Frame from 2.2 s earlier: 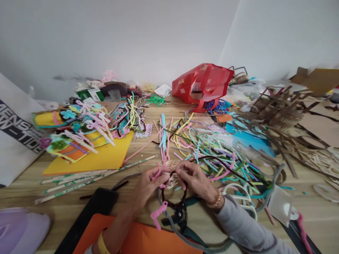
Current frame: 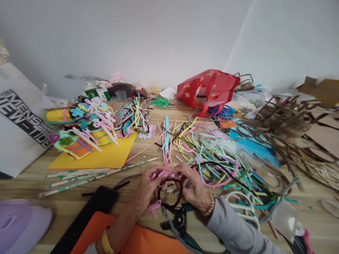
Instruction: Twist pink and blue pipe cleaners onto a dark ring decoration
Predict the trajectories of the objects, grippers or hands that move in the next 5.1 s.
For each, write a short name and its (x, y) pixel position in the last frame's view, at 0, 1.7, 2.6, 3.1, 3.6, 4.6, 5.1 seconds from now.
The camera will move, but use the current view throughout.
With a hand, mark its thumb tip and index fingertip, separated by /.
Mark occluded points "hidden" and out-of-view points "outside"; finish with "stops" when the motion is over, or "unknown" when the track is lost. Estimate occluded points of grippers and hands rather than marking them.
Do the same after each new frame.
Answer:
dark pipe cleaner ring with pink twists: (171, 193) (170, 193) (173, 187) (174, 193) (171, 201) (166, 184) (166, 184)
short pink pipe cleaner: (168, 174) (173, 173) (177, 170) (174, 175) (173, 178) (161, 169) (160, 169)
left hand: (169, 175)/(170, 174) (170, 179)/(172, 180) (157, 161)/(168, 176) (165, 171)/(169, 176) (173, 187)/(172, 179) (162, 172)/(162, 169) (162, 172)/(162, 170)
right hand: (175, 179)/(172, 178) (177, 175)/(169, 171) (175, 172)/(176, 167) (172, 179)/(173, 170) (171, 184)/(174, 178) (173, 175)/(172, 176) (173, 175)/(171, 174)

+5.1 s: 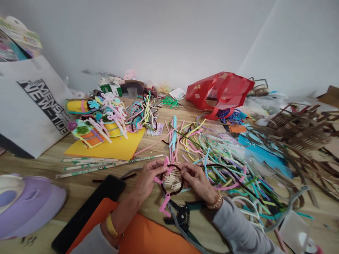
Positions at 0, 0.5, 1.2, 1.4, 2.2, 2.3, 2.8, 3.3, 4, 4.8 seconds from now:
dark pipe cleaner ring with pink twists: (172, 180) (172, 181) (172, 181) (172, 181) (172, 180) (167, 172) (166, 171) (174, 183) (174, 184) (173, 186)
short pink pipe cleaner: (167, 164) (168, 165) (168, 165) (168, 165) (168, 164) (159, 157) (158, 156) (171, 166) (172, 167) (171, 169)
left hand: (169, 167)/(169, 165) (169, 169)/(169, 168) (170, 169)/(170, 168) (170, 169)/(170, 168) (169, 168)/(168, 165) (165, 163)/(163, 161) (164, 162)/(161, 159) (172, 169)/(173, 171) (174, 173)/(175, 170) (176, 174)/(177, 169)
right hand: (180, 172)/(177, 171) (180, 173)/(179, 173) (180, 174)/(180, 174) (180, 174)/(180, 174) (181, 169)/(180, 171) (185, 165)/(182, 166) (185, 163)/(183, 168) (180, 170)/(181, 174) (176, 178)/(174, 169) (175, 178)/(173, 173)

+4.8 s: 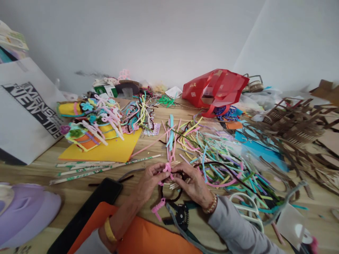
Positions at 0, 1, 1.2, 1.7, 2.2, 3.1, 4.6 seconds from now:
dark pipe cleaner ring with pink twists: (171, 186) (175, 188) (175, 188) (175, 188) (174, 186) (174, 188) (177, 189)
short pink pipe cleaner: (168, 169) (173, 175) (174, 177) (173, 175) (172, 174) (178, 177) (182, 169)
left hand: (173, 174)/(175, 169) (171, 178)/(175, 178) (172, 178)/(175, 181) (173, 177)/(173, 178) (171, 176)/(173, 177) (172, 175)/(178, 176) (174, 173)/(177, 178)
right hand: (173, 178)/(171, 173) (177, 171)/(179, 178) (177, 171)/(179, 180) (178, 171)/(176, 171) (176, 175)/(170, 171) (173, 179)/(171, 177) (179, 171)/(176, 172)

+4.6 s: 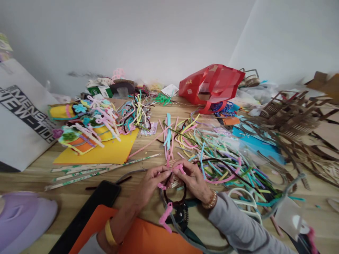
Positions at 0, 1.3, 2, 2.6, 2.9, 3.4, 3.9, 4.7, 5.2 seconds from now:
dark pipe cleaner ring with pink twists: (175, 188) (173, 189) (173, 188) (172, 198) (172, 198) (169, 197) (170, 198) (176, 187) (177, 186)
short pink pipe cleaner: (179, 168) (178, 167) (178, 167) (178, 172) (178, 173) (176, 174) (173, 174) stops
left hand: (171, 172)/(175, 178) (170, 176)/(170, 177) (170, 173)/(172, 177) (171, 182)/(170, 186) (172, 184)/(171, 188) (171, 183)/(168, 188) (168, 181)/(168, 185) (173, 175)/(172, 172) (172, 176)/(173, 175)
right hand: (176, 170)/(173, 172) (174, 170)/(176, 175) (174, 171)/(175, 175) (173, 179)/(174, 180) (174, 182)/(174, 182) (171, 181)/(175, 185) (170, 180)/(175, 184) (171, 174)/(168, 172) (172, 173)/(169, 174)

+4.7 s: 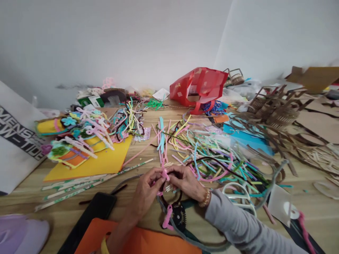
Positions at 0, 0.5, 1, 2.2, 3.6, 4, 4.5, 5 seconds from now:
dark pipe cleaner ring with pink twists: (171, 190) (172, 189) (173, 190) (163, 182) hidden (161, 191) stops
short pink pipe cleaner: (165, 174) (165, 177) (166, 179) (146, 169) hidden (145, 177) (145, 179) (146, 180)
short pink pipe cleaner: hidden hidden hidden (174, 161) (171, 166) stops
left hand: (167, 179)/(166, 175) (167, 180)/(167, 179) (166, 179)/(167, 181) (156, 171)/(157, 172) unknown
right hand: (165, 178)/(162, 176) (165, 176)/(164, 177) (165, 175)/(166, 179) (172, 168)/(172, 166) (171, 167)/(170, 168) (169, 171)/(167, 172) (167, 173)/(165, 171) (170, 170)/(169, 169)

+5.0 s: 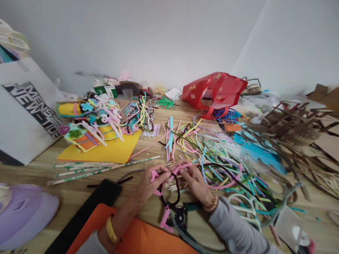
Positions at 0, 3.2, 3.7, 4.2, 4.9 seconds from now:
dark pipe cleaner ring with pink twists: (170, 189) (166, 193) (166, 195) (166, 191) (165, 194)
short pink pipe cleaner: (181, 168) (174, 172) (176, 170) (178, 169) (181, 173)
right hand: (179, 169)/(177, 169) (176, 175)/(174, 172) (174, 178)/(170, 164) (178, 170)/(175, 170) (175, 173)/(174, 176)

